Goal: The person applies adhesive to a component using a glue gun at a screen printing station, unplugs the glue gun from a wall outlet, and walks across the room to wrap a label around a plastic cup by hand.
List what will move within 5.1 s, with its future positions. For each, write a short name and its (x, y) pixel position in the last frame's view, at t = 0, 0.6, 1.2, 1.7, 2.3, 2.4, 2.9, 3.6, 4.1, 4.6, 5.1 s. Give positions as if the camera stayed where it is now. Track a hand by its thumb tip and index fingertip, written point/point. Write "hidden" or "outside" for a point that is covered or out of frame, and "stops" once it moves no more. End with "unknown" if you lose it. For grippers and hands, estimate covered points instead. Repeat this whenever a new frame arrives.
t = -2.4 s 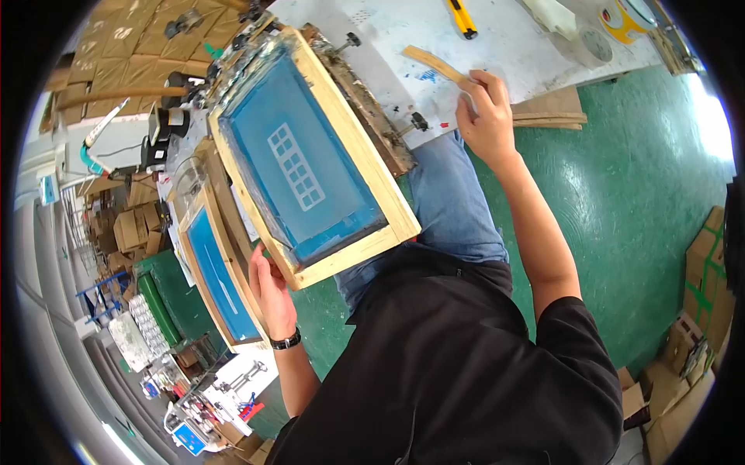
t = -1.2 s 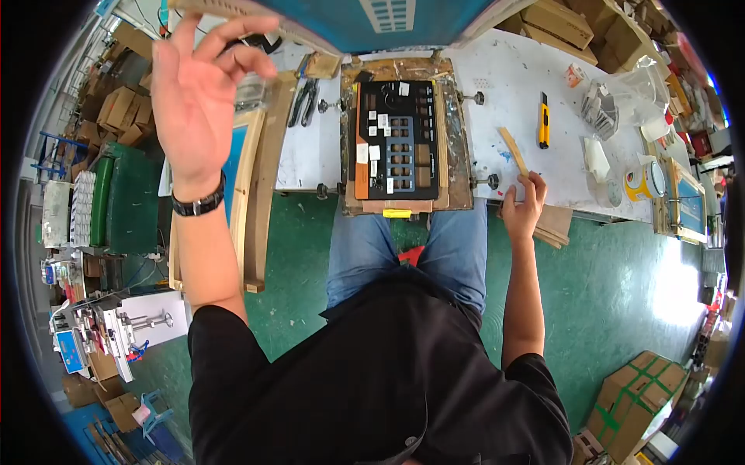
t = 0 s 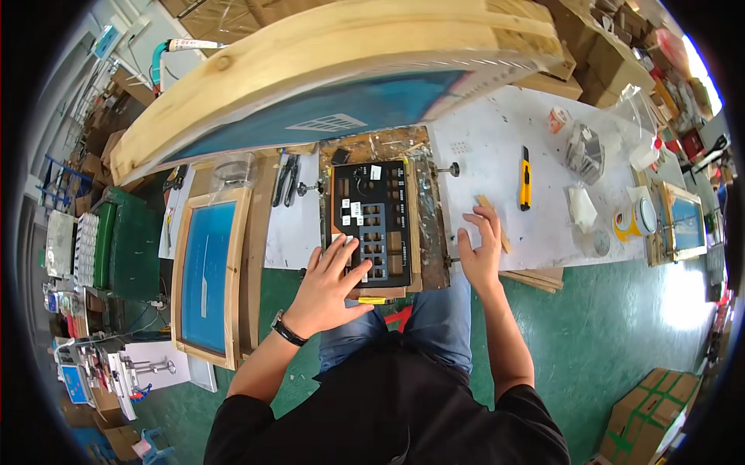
small black plastic shell: (340, 156) (340, 156) (322, 154) (308, 152) (244, 268) (244, 279) (253, 285) (258, 319) (315, 319) (310, 278) (314, 297)
left hand: (368, 303)/(369, 262) (362, 303)/(355, 266) (231, 414)/(229, 426) (292, 362)/(294, 357) (228, 295)/(215, 266) (230, 299)/(221, 267) (249, 300)/(235, 276) (241, 315)/(221, 289) (174, 221)/(172, 213) (169, 190)/(172, 178) (172, 195)/(172, 185)
right hand: (465, 233)/(468, 218) (450, 246)/(449, 232) (303, 172)/(313, 159) (298, 166)/(316, 160) (238, 272)/(225, 258) (239, 280)/(226, 269) (252, 303)/(248, 278) (259, 327)/(243, 315) (300, 329)/(293, 311) (295, 277)/(283, 267) (305, 295)/(290, 288)

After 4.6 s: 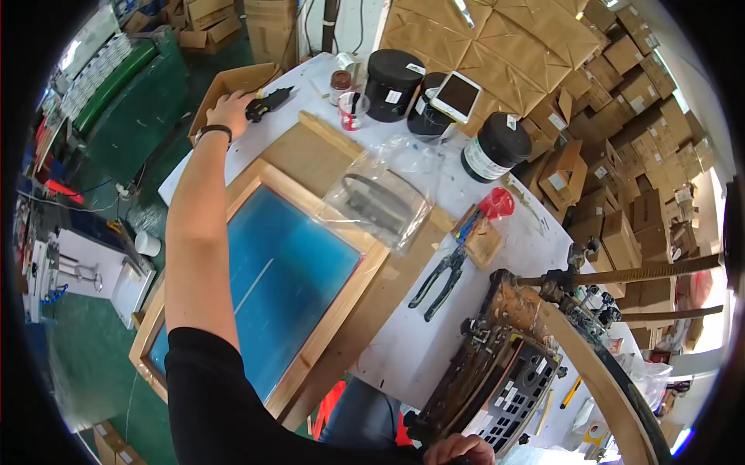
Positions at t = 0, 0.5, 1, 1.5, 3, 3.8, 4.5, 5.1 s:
wooden printing screen with grid stencil: (605, 378) (605, 378) (605, 378) (605, 378) (605, 378) (605, 378) (506, 427) (492, 414)
small black plastic shell: (461, 460) outside outside (580, 405) (540, 391) outside outside (525, 464)
black and yellow corded glue gun: (265, 103) (264, 107) hidden (226, 347) (327, 182) (352, 231) (366, 258) (366, 258)
right hand: outside/(457, 456) outside outside (581, 389)/(555, 373) (548, 384)/(527, 361) outside/(563, 459) outside/(536, 463) (511, 464)/(525, 453)

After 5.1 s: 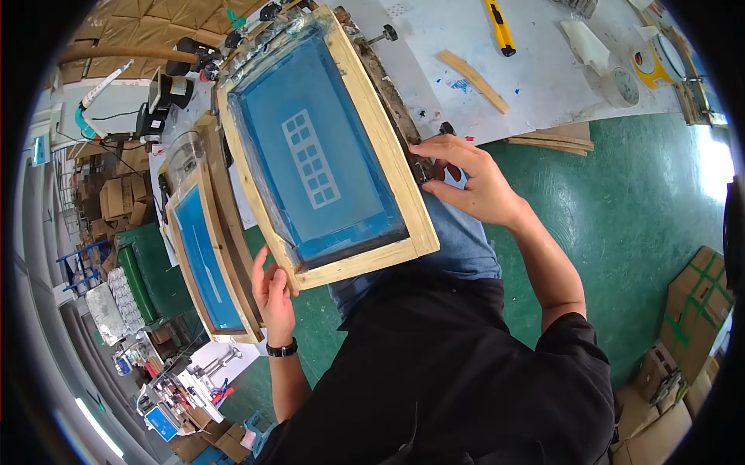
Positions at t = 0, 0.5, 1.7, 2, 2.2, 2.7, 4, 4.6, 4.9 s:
wooden printing screen with grid stencil: (314, 158) (314, 158) (331, 155) (344, 149) (337, 150) (327, 154) (332, 155) stops
left hand: (280, 272)/(268, 246) (280, 273)/(267, 245) (269, 267)/(257, 244) (306, 246)/(293, 217) (319, 234)/(307, 202) (324, 231)/(314, 201) (330, 234)/(317, 205) unknown
right hand: (434, 186)/(415, 154) (435, 183)/(413, 154) (413, 216)/(420, 171) (412, 213)/(418, 171) (416, 212)/(421, 172) stops

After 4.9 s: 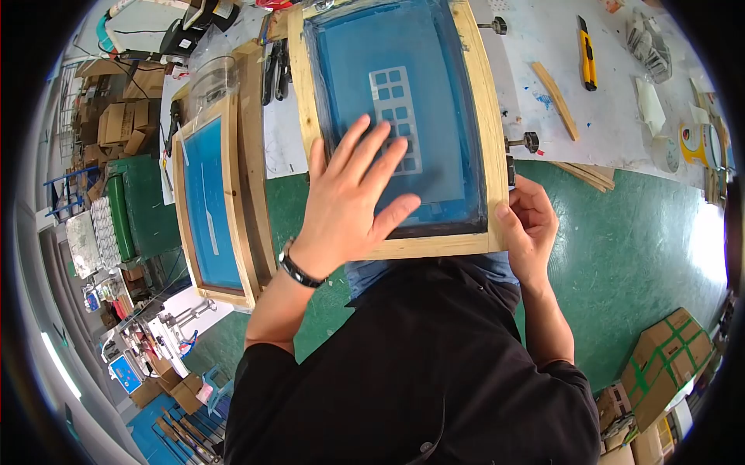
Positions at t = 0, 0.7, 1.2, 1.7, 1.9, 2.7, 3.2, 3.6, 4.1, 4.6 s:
wooden printing screen with grid stencil: (396, 119) (397, 117) (430, 123) (431, 124) (429, 126) (405, 122) (359, 86) outside outside outside
small black plastic shell: (511, 172) (510, 170) (510, 171) (510, 171) (511, 173) (517, 172) (569, 139) hidden hidden hidden
left hand: (418, 200)/(400, 154) (418, 161)/(409, 117) (317, 195)/(306, 172) (316, 196)/(307, 176) (310, 199)/(304, 177) (305, 201)/(302, 176) (139, 256)/(162, 175) unknown
right hand: (498, 209)/(510, 179) (497, 211)/(508, 181) (500, 212)/(508, 186) (500, 213)/(509, 185) (498, 213)/(506, 184) (523, 208)/(528, 180) (576, 209)/(574, 217) (562, 224)/(557, 244) (481, 240)/(498, 262) (332, 253)/(354, 281)

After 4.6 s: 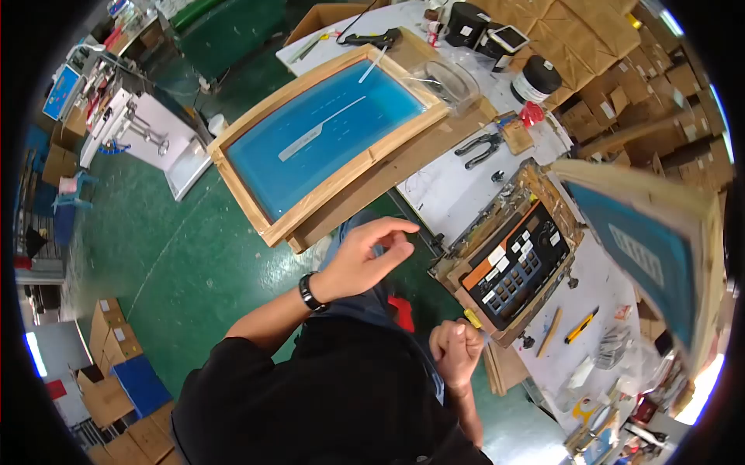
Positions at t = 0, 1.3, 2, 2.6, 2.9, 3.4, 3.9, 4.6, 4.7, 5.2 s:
black and yellow corded glue gun: (380, 40) (380, 40) (387, 37) (366, 1) outside outside hidden hidden hidden outside
left hand: (406, 247)/(416, 230) (163, 55)/(177, 40) outside outside outside unknown
right hand: (456, 319)/(450, 344) (279, 16)/(278, 22) (362, 14)/(360, 23) outside outside outside unknown

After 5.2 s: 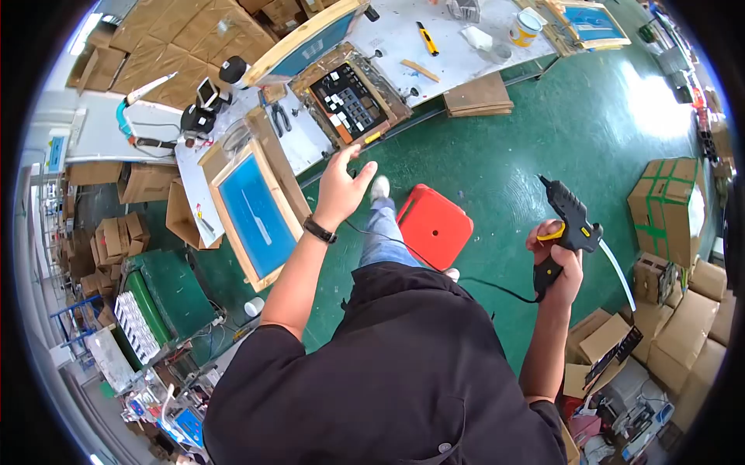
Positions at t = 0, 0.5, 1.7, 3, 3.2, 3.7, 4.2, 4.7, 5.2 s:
black and yellow corded glue gun: (570, 219) (454, 63) (384, 39) (423, 82) (422, 83) (405, 101) (344, 137) (312, 141) (257, 147)
left hand: (368, 168)/(357, 148) (372, 105)/(351, 94) (378, 106)/(355, 91) (378, 109)/(355, 90) (378, 108)/(355, 90) (376, 152)/(365, 147) (307, 152)/(305, 151) (306, 163)/(309, 168) (295, 152)/(301, 151)
right hand: (555, 255)/(550, 230) (457, 119)/(449, 115) (376, 68)/(374, 72) (422, 126)/(421, 130) (425, 127)/(426, 131) (426, 132)/(426, 136) (378, 153)/(374, 154) (344, 161)/(347, 162) (298, 147)/(294, 139)

